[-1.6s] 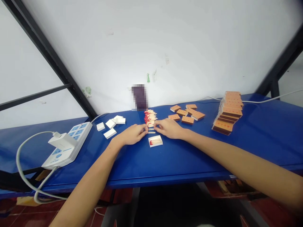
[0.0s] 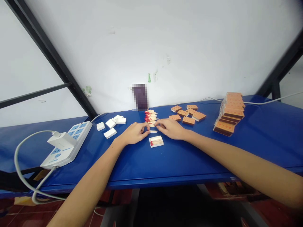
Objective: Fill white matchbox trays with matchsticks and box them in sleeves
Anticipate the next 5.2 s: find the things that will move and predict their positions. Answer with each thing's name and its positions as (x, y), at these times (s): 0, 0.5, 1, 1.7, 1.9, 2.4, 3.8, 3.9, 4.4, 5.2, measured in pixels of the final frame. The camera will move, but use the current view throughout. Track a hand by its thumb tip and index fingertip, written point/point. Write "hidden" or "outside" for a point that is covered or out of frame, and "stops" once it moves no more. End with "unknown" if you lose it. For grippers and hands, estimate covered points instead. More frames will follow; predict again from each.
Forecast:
left hand: (149, 132)/(149, 133) (142, 132)/(149, 127) (143, 132)/(150, 128) (142, 130)/(148, 126) (142, 130)/(147, 127) (142, 131)/(148, 128) (142, 128)/(147, 127) (142, 129)/(147, 127) (143, 129)/(148, 128) (143, 130)/(149, 130)

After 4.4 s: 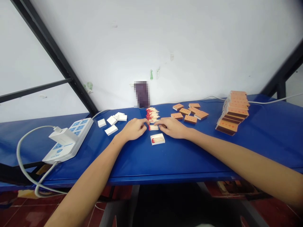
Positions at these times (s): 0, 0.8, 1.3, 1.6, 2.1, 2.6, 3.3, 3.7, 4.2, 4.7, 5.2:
left hand: (145, 127)/(149, 126) (145, 128)/(150, 127) (145, 128)/(150, 127) (145, 128)/(150, 127) (145, 128)/(150, 127) (147, 128)/(151, 128) (154, 130)/(151, 130) stops
right hand: (161, 127)/(153, 126) (160, 128)/(152, 129) (160, 128)/(152, 128) (160, 128)/(153, 128) (160, 128)/(152, 127) (160, 127)/(153, 128) (156, 130)/(156, 133) (156, 129)/(156, 130) (157, 129)/(159, 130) stops

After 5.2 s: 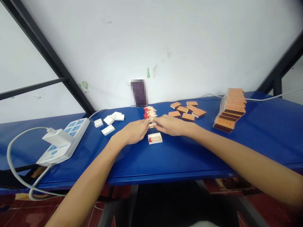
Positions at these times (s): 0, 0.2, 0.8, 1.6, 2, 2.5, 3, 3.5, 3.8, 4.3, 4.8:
small bunch of red-tipped matchsticks: (152, 124) (154, 128) (155, 135) (155, 135) (155, 136) (155, 136) (155, 134) (156, 136) stops
left hand: (150, 128)/(147, 131) (152, 130)/(147, 135) (153, 137)/(150, 135) (154, 134)/(153, 134) (152, 134)/(154, 135) (150, 136)/(154, 135) (144, 125)/(149, 126) (144, 123)/(146, 120) (144, 123)/(144, 121) (145, 123)/(146, 122) (145, 124)/(146, 123)
right hand: (155, 126)/(157, 128) (156, 130)/(160, 132) (158, 136)/(160, 134) (160, 132)/(157, 133) (161, 133)/(157, 132) (158, 136)/(157, 133) (156, 140)/(157, 134) (158, 129)/(156, 126) (160, 123)/(155, 121) stops

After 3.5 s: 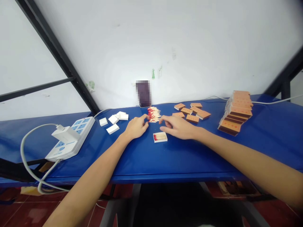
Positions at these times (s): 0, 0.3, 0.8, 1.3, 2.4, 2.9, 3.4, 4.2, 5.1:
left hand: (147, 123)/(149, 120) (147, 123)/(148, 121) (148, 123)/(149, 122) (149, 124)/(150, 123) (151, 124)/(153, 122) (150, 124)/(150, 125) (145, 125)/(148, 124) (146, 125)/(150, 124) (148, 126)/(152, 126)
right hand: (161, 129)/(160, 126) (164, 123)/(159, 121) (163, 124)/(158, 121) (162, 123)/(157, 120) (160, 123)/(160, 123) (160, 125)/(161, 126) (159, 125)/(160, 126) (157, 126)/(156, 125) (158, 127)/(157, 127)

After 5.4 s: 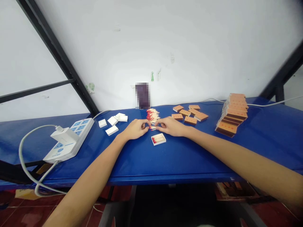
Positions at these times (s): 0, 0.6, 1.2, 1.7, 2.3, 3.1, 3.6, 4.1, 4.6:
small bunch of red-tipped matchsticks: (153, 127) (154, 127) (154, 127) (154, 126) (154, 127) (157, 135) (158, 137) (159, 137) hidden
left hand: (148, 128)/(151, 128) (148, 128)/(151, 128) (154, 129)/(152, 129) (154, 129)/(152, 129) (154, 128)/(152, 129) (158, 140)/(154, 142) (158, 136)/(152, 135) (157, 138)/(153, 138) (156, 139)/(152, 138)
right hand: (157, 129)/(156, 128) (157, 128)/(155, 128) (157, 128)/(155, 128) (157, 128)/(157, 129) (156, 127)/(158, 128) (162, 138)/(164, 139) (161, 138)/(160, 135) (159, 136)/(160, 137) (158, 139)/(161, 136)

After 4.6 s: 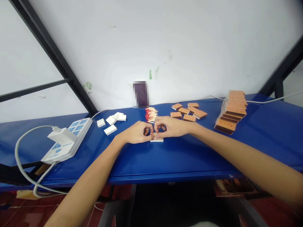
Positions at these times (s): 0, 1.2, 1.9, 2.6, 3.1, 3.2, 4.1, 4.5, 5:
orange matchbox sleeve: (176, 115) (176, 115) (176, 115) (176, 115) (173, 119) (173, 119) (167, 127) (168, 128) (169, 136)
left hand: (154, 138)/(151, 137) (155, 136)/(152, 136) (152, 134)/(153, 135) (152, 133)/(153, 135) (153, 132)/(153, 135) (154, 131)/(152, 135) (157, 133)/(152, 135) (157, 135)/(152, 135) (157, 132)/(150, 135)
right hand: (156, 138)/(159, 134) (158, 138)/(159, 137) (157, 135)/(159, 137) (157, 136)/(160, 137) (164, 120)/(164, 121) (168, 116)/(167, 115) (169, 133)/(160, 127) (169, 133)/(160, 126) (170, 143)/(159, 133)

